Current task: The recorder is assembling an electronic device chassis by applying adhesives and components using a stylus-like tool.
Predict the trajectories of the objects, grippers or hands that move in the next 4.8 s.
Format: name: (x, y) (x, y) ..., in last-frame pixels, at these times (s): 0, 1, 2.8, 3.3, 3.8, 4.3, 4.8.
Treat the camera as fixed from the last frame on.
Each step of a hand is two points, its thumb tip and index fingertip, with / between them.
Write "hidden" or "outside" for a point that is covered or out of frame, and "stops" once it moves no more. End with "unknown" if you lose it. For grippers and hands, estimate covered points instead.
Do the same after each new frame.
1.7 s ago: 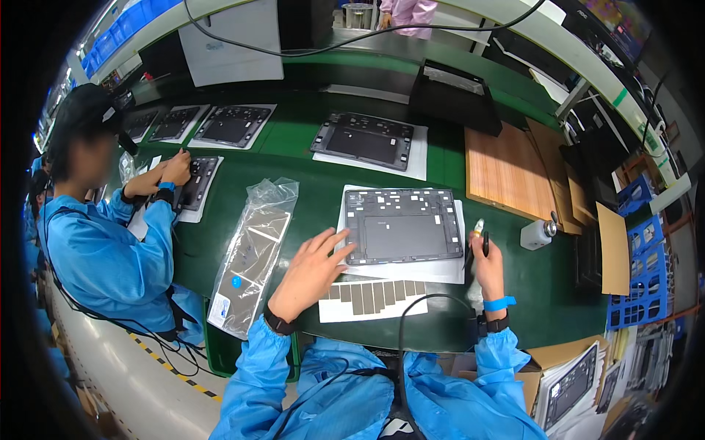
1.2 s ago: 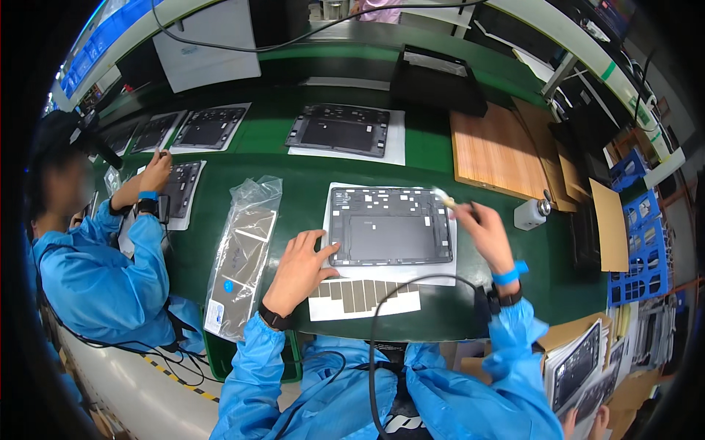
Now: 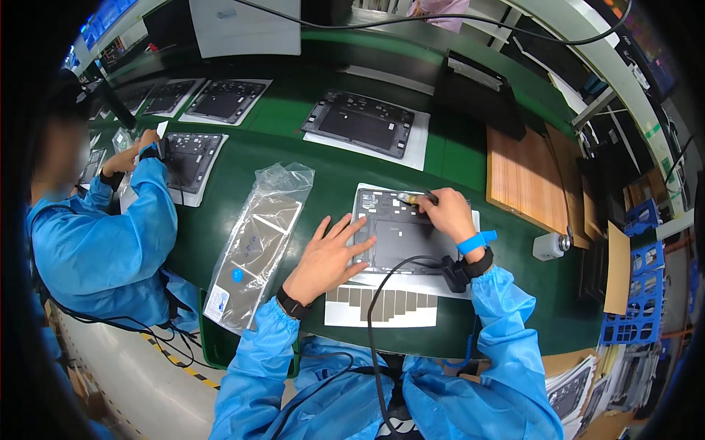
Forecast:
yellow brush with white tip: (413, 199) (359, 347) (366, 349) (432, 252) (435, 228) (440, 227) (443, 227)
black tweezers: (431, 198) (419, 319) (425, 321) (500, 214) (481, 209) stops
left hand: (362, 266)/(372, 241) (364, 342)/(382, 327) (369, 342)/(390, 328) (423, 255)/(434, 250) (431, 227)/(446, 212) (434, 226)/(450, 212) (442, 225)/(454, 209)
right hand: (421, 198)/(426, 209) (405, 323)/(407, 314) (413, 318)/(414, 314) (490, 210)/(489, 210) (474, 205)/(474, 208) stops

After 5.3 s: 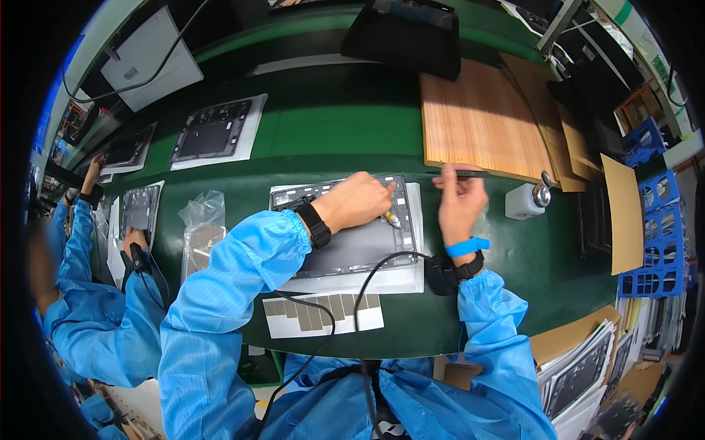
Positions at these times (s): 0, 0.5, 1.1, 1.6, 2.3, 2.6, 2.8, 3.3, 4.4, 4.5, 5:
dark tablet chassis on white liner: (345, 229) (345, 229) (345, 222) (348, 130) (320, 155) stops
yellow brush with white tip: (389, 216) (274, 217) (286, 212) (271, 253) (286, 299) (325, 325) (483, 335) (500, 334) (547, 373) (550, 374) (536, 369)
black tweezers: (457, 173) (403, 200) (416, 214) (427, 115) (413, 240) (563, 438) (565, 419) (569, 403) (556, 418) (557, 419) (560, 405)
left hand: (388, 204)/(393, 181) (284, 218)/(284, 208) (280, 221)/(272, 219) (262, 262)/(267, 243) (281, 306)/(287, 281) (352, 331)/(367, 332) (489, 347)/(486, 360) (510, 340)/(509, 350) (552, 375)/(550, 386) (555, 376)/(554, 387) (540, 375)/(537, 381)
right hand: (444, 168)/(446, 172) (412, 204)/(402, 188) (411, 221)/(424, 217) (404, 119)/(412, 114) (401, 237)/(398, 232) (563, 423)/(555, 424) (568, 407)/(554, 412) (564, 393)/(554, 401) (562, 408)/(542, 411) (564, 410)/(541, 412) (559, 396)/(541, 406)

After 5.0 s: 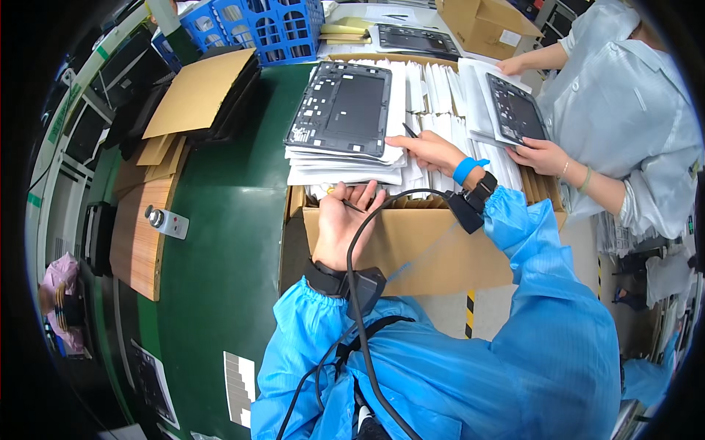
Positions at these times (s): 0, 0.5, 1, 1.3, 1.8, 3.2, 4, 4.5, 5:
dark tablet chassis on white liner: (343, 109) (343, 109) (337, 103) (343, 112) (229, 209) (179, 380) (189, 365) stops
stack of tablet chassis with white liners: (343, 134) (343, 134) (334, 128) (337, 135) (235, 235) (191, 384) (200, 365) stops
yellow brush with white tip: (332, 191) (322, 185) (309, 181) (311, 183) (225, 284) (263, 425) (183, 299) (168, 368) (170, 367)
black tweezers: (411, 132) (424, 134) (411, 142) hidden hidden (228, 363) (194, 298) (163, 357) (164, 356)
left hand: (338, 185)/(357, 180) (324, 174)/(347, 164) (312, 169)/(338, 160) (310, 174)/(331, 161) (222, 279)/(216, 261) (267, 425)/(252, 418) (219, 407)/(198, 405) (209, 386)/(185, 379) unknown
right hand: (390, 140)/(412, 159) (402, 137)/(424, 162) (386, 113)/(382, 139) (378, 135)/(369, 143) (279, 247)/(280, 224) (228, 367)/(229, 365) (184, 305)/(194, 307) (166, 368)/(175, 358) (167, 364)/(176, 356)

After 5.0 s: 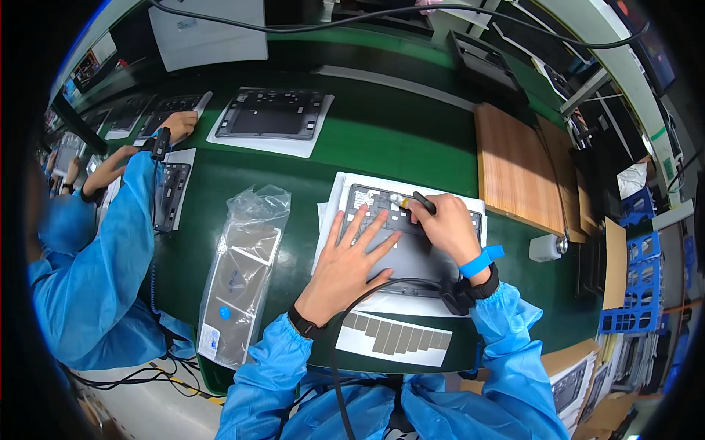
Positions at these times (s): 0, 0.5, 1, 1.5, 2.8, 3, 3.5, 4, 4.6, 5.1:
yellow brush with white tip: (404, 202) (463, 261) (361, 376) (381, 373) (385, 373) (360, 365) (442, 241) (439, 241) (443, 238) (449, 234)
black tweezers: (424, 202) (490, 279) (464, 361) (438, 349) (442, 349) (508, 328) (498, 225) (495, 225) (493, 225) (516, 229)
right hand: (413, 205)/(420, 219) (464, 275)/(454, 279) (454, 350)/(444, 351) (423, 351)/(421, 343) (434, 344)/(434, 341) (498, 318)/(494, 318) (489, 216)/(485, 218) (486, 215)/(483, 219) (483, 217)/(481, 220) (509, 229)/(506, 234)

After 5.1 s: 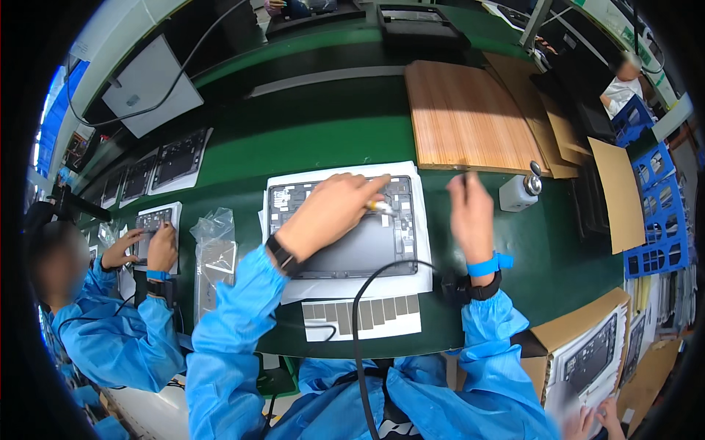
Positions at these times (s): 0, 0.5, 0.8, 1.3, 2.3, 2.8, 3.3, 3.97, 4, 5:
dark tablet chassis on white liner: (344, 228) (342, 226) (345, 217) (351, 221) (375, 231) (390, 265) (308, 115) (298, 125) (297, 125) (244, 146)
yellow brush with white tip: (373, 205) (272, 263) (280, 266) (246, 243) (271, 241) (273, 253) (275, 266) (312, 309) (312, 308) (258, 281)
black tweezers: (464, 179) (429, 211) (439, 207) (451, 202) (482, 212) hidden hidden hidden hidden (357, 76)
left hand: (361, 203)/(381, 180) (269, 271)/(266, 243) (274, 276)/(273, 247) (250, 234)/(265, 215) (273, 239)/(275, 207) (319, 246)/(335, 221) (268, 268)/(287, 238) (302, 302)/(322, 275) (301, 302)/(322, 274) (275, 283)/(263, 247)
right hand: (451, 182)/(456, 187) (413, 222)/(433, 222) (427, 204)/(441, 215) (423, 205)/(418, 200) (459, 206)/(462, 199) (479, 248)/(488, 237) (407, 102)/(405, 103) (376, 106)/(370, 96) (377, 109)/(367, 97) (365, 88)/(357, 79)

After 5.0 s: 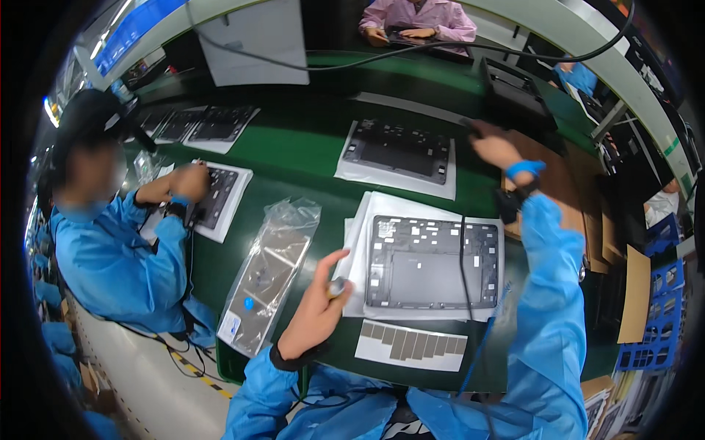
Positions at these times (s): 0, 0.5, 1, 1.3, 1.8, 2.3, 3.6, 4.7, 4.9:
yellow brush with white tip: (335, 289) (425, 332) (459, 245) (426, 227) (424, 227) (476, 244) hidden hidden hidden
black tweezers: (471, 128) (441, 352) (479, 244) (445, 220) (440, 221) (497, 253) (442, 363) stops
left hand: (352, 296)/(353, 257) (429, 351)/(419, 280) (382, 318)/(401, 298) (397, 285)/(410, 258) (397, 283)/(410, 259) (393, 290)/(402, 262) (386, 376)/(411, 363) unknown
right hand: (476, 141)/(469, 130) (412, 347)/(417, 333) (466, 248)/(467, 261) (432, 224)/(441, 239) (432, 225)/(442, 238) (482, 259)/(482, 264) (431, 362)/(431, 355) stops

